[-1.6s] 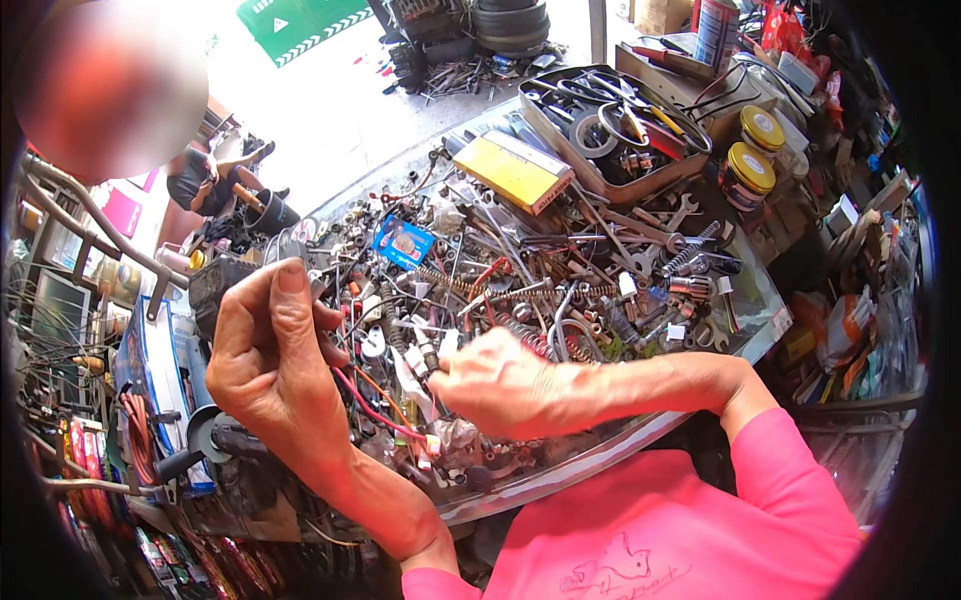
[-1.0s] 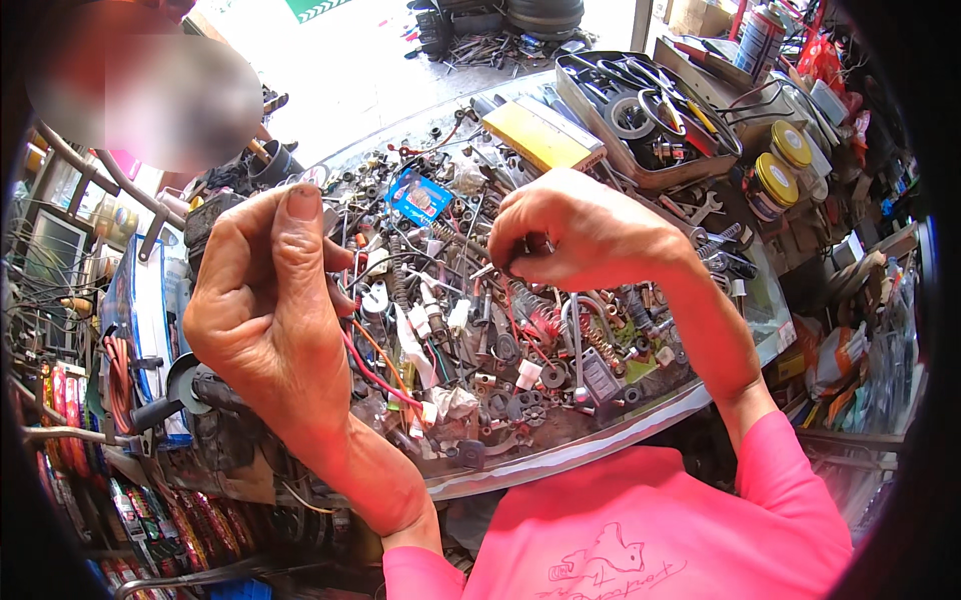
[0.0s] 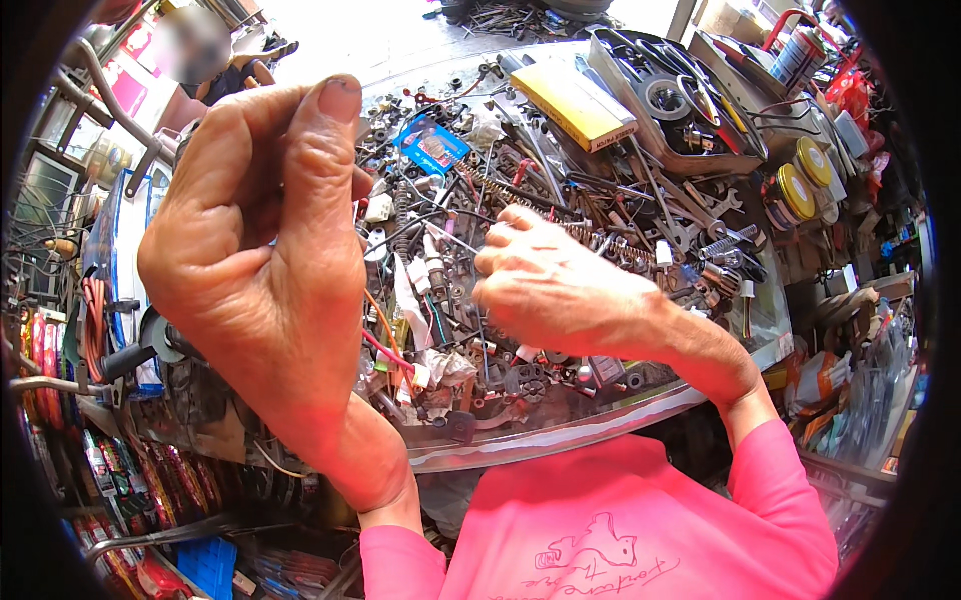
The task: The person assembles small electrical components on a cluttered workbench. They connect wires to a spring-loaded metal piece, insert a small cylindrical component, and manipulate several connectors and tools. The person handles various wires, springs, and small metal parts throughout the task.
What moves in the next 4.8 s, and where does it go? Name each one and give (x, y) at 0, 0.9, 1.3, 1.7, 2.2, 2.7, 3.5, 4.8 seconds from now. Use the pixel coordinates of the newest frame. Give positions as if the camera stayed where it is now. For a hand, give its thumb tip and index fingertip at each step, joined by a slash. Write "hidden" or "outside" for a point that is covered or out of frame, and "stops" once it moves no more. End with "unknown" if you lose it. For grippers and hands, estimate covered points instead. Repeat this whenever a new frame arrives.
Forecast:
crumpled white paper scrap: (446, 369) (446, 369) (446, 369) (431, 364) (437, 350) (436, 339) (433, 301) hidden
left hand: (347, 84)/(336, 93) (353, 81)/(338, 92) (369, 87)/(353, 93) (396, 93)/(379, 93) (394, 87)/(373, 84) (392, 92)/(375, 93) (325, 102)/(323, 105) (458, 232)/(447, 221)
right hand: (503, 319)/(511, 311) (502, 305)/(505, 290) (497, 314)/(491, 303) (466, 360)/(466, 347) (498, 372)/(511, 365) (457, 351)/(451, 330) (575, 228)/(577, 206) (527, 306)/(534, 275)

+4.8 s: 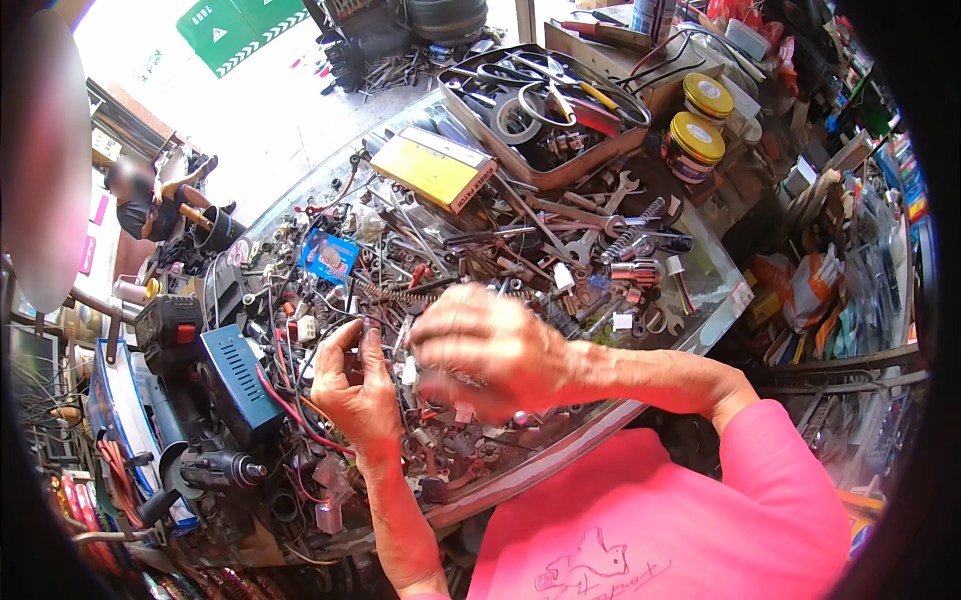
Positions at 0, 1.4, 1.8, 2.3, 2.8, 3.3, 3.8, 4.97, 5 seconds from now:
long dark metal bolt: hidden (412, 336) (413, 333) (411, 333) (433, 339) (463, 329) (464, 319) (539, 433) (548, 431)
left hand: (369, 331)/(358, 325) (358, 341)/(375, 337) (379, 347)/(376, 342) (370, 343)/(374, 356) (388, 344)/(399, 373) (412, 345)/(419, 362) (434, 361)/(421, 352) (533, 450)/(516, 434) (539, 449)/(524, 434)
right hand: (436, 383)/(431, 355) (462, 332)/(449, 315) (450, 330)/(445, 312) (439, 317)/(454, 313) (466, 309)/(474, 326) (488, 270)/(487, 334) (478, 314)/(470, 305) (578, 420)/(578, 406) (583, 419)/(586, 404)

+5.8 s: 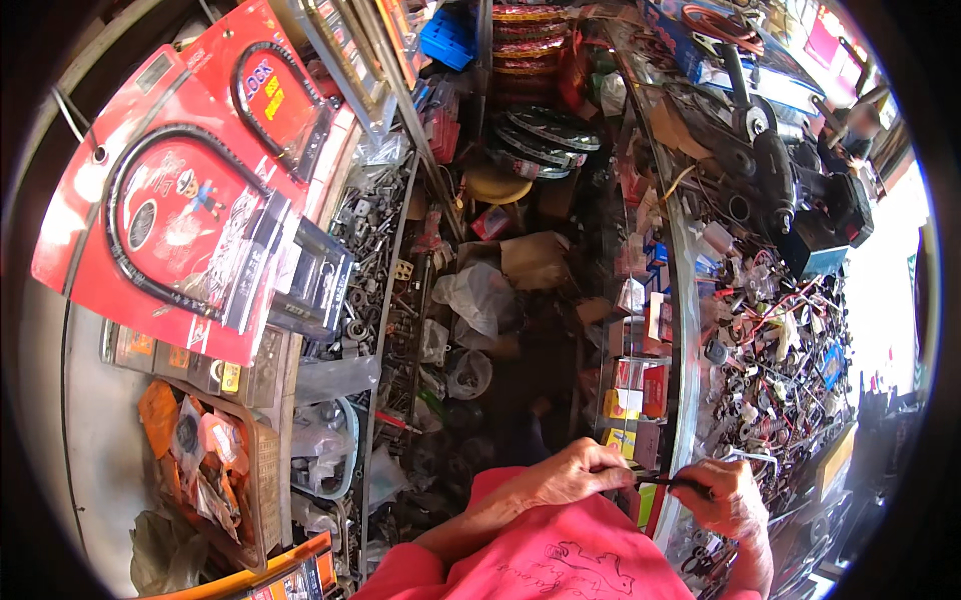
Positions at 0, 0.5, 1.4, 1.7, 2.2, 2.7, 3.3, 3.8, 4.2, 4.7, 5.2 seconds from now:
long dark metal bolt: (658, 480) (728, 480) (731, 487) (729, 509) (709, 589) outside hidden hidden hidden hidden hidden
small silver metal sleeve: hidden hidden hidden hidden hidden hidden (833, 431) (811, 432) (815, 419) (813, 408) (813, 418)
left hand: (631, 481)/(624, 487) (398, 298)/(405, 305) (353, 255)/(344, 254) (445, 247)/(444, 254) (705, 371)/(724, 351) (796, 480)/(824, 430) (830, 436)/(834, 429) (823, 422)/(819, 430) (823, 414)/(820, 416) (823, 402)/(821, 403) (812, 423)/(811, 421)
right hand: (676, 493)/(682, 478) (726, 483)/(734, 469) (723, 489)/(729, 483) (723, 509)/(726, 512) (703, 595)/(701, 596) outside (757, 544)/(762, 545) (764, 542)/(768, 547) (775, 521)/(781, 526) (738, 471)/(756, 464) (742, 557)/(749, 563)

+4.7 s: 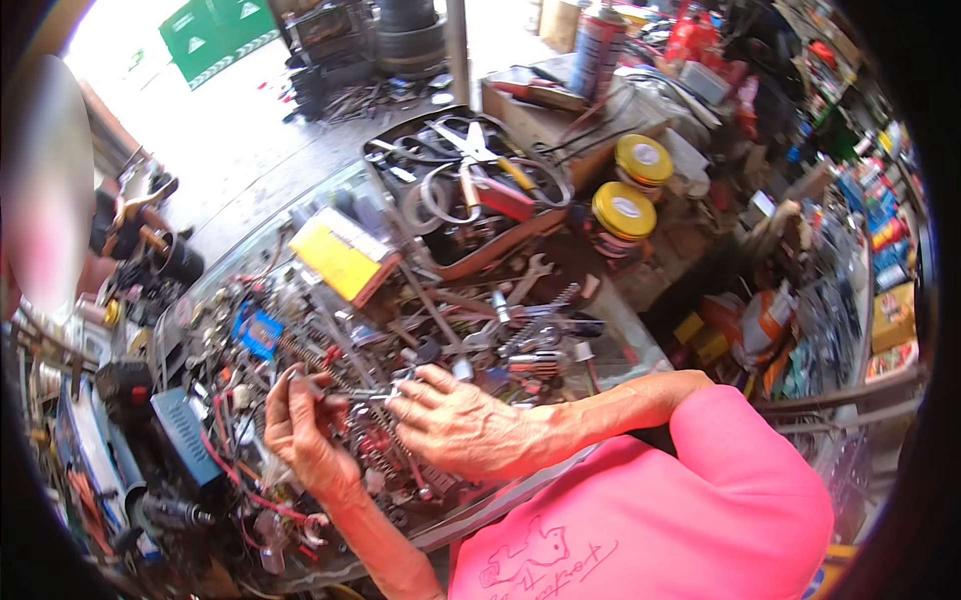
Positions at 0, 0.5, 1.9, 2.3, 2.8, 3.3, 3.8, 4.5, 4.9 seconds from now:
small silver metal sleeve: (311, 385) (319, 370) (345, 364) (353, 371) (321, 307) (321, 306) (347, 302) (269, 325) (287, 315)
left hand: (296, 380)/(298, 367) (325, 375)/(324, 367) (333, 381)/(336, 368) (331, 381)/(337, 363) (296, 317)/(314, 308) (289, 313)/(298, 297) (329, 320)/(333, 309) (234, 343)/(254, 306) (254, 332)/(267, 315)
right hand: (432, 443)/(411, 418) (516, 315)/(519, 294) (357, 352)/(355, 342) (366, 353)/(359, 343) (340, 294)/(331, 276) (341, 294)/(336, 275) (378, 292)/(380, 270) (660, 295)/(635, 289) (577, 338)/(571, 323)

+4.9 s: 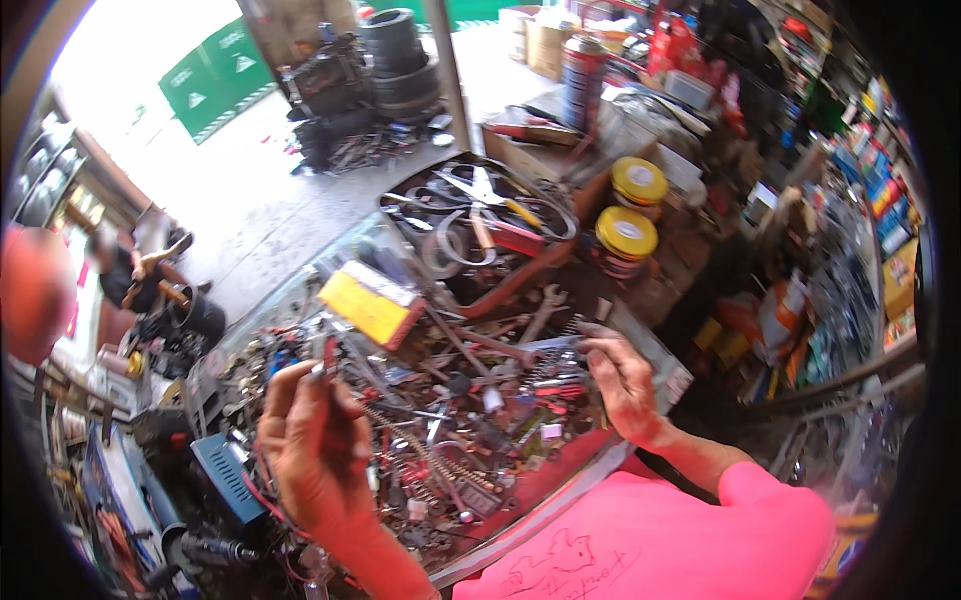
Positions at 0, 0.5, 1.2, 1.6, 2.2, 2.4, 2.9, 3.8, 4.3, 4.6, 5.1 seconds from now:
small silver metal sleeve: (326, 364) (390, 374) (366, 367) (364, 357) (366, 376) (363, 361) (367, 362) (367, 368) (370, 349) (377, 366) (364, 367)
left hand: (297, 382)/(308, 366) (368, 392)/(375, 382) (338, 374)/(356, 373) (327, 364)/(345, 351) (336, 368)/(373, 382) (359, 366)/(359, 360) (346, 363)/(371, 354) (333, 367)/(387, 384) (372, 366)/(359, 354) (353, 362)/(388, 372) (327, 361)/(358, 357)
right hand: (590, 358)/(584, 344) (441, 335)/(436, 268) (388, 364)/(395, 348) (388, 349)/(393, 336) (391, 359)/(397, 348) (389, 357)/(394, 339) (389, 346)/(391, 335) (390, 351)/(389, 333) (390, 353)/(388, 333) (383, 354)/(378, 342) (375, 343)/(375, 332)

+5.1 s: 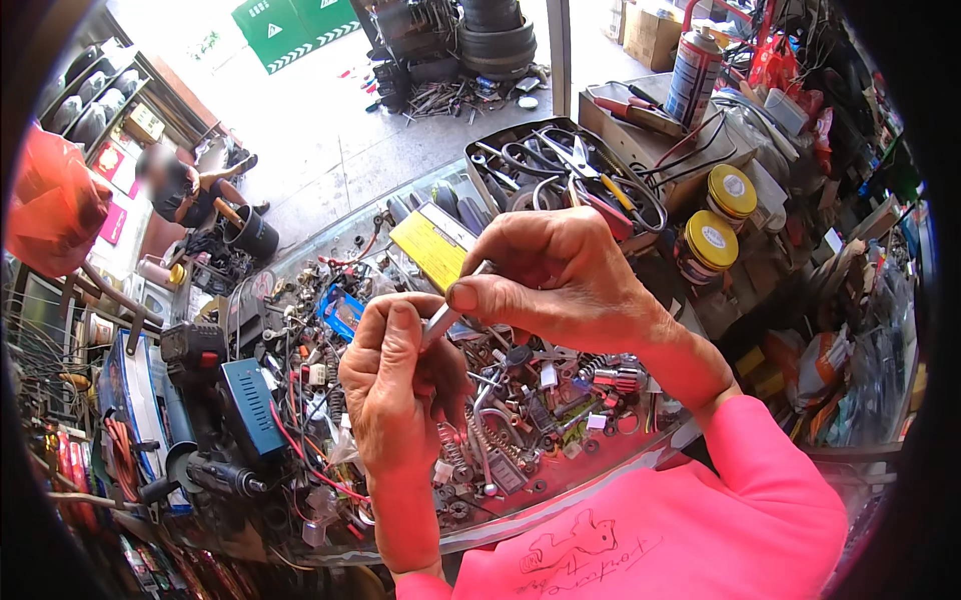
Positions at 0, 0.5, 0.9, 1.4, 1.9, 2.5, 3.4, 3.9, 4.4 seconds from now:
small silver metal sleeve: (441, 321) (454, 314) (443, 319) (450, 310) (455, 296) (449, 308) (456, 298) (444, 300) (454, 290)
left hand: (402, 307)/(434, 308) (421, 306)/(452, 305) (417, 305)/(434, 298) (428, 308)/(445, 300) (420, 304)/(437, 301) (411, 306)/(427, 300) (416, 302)/(440, 299) (423, 307)/(437, 291) (439, 304)/(451, 293)
right hand: (462, 298)/(460, 284) (460, 300)/(460, 288) (459, 302)/(461, 291) (459, 297)/(462, 287) (469, 259)/(467, 280) (472, 258)/(477, 279) (468, 263)/(472, 277) (461, 272)/(474, 277) (464, 266)/(466, 263)

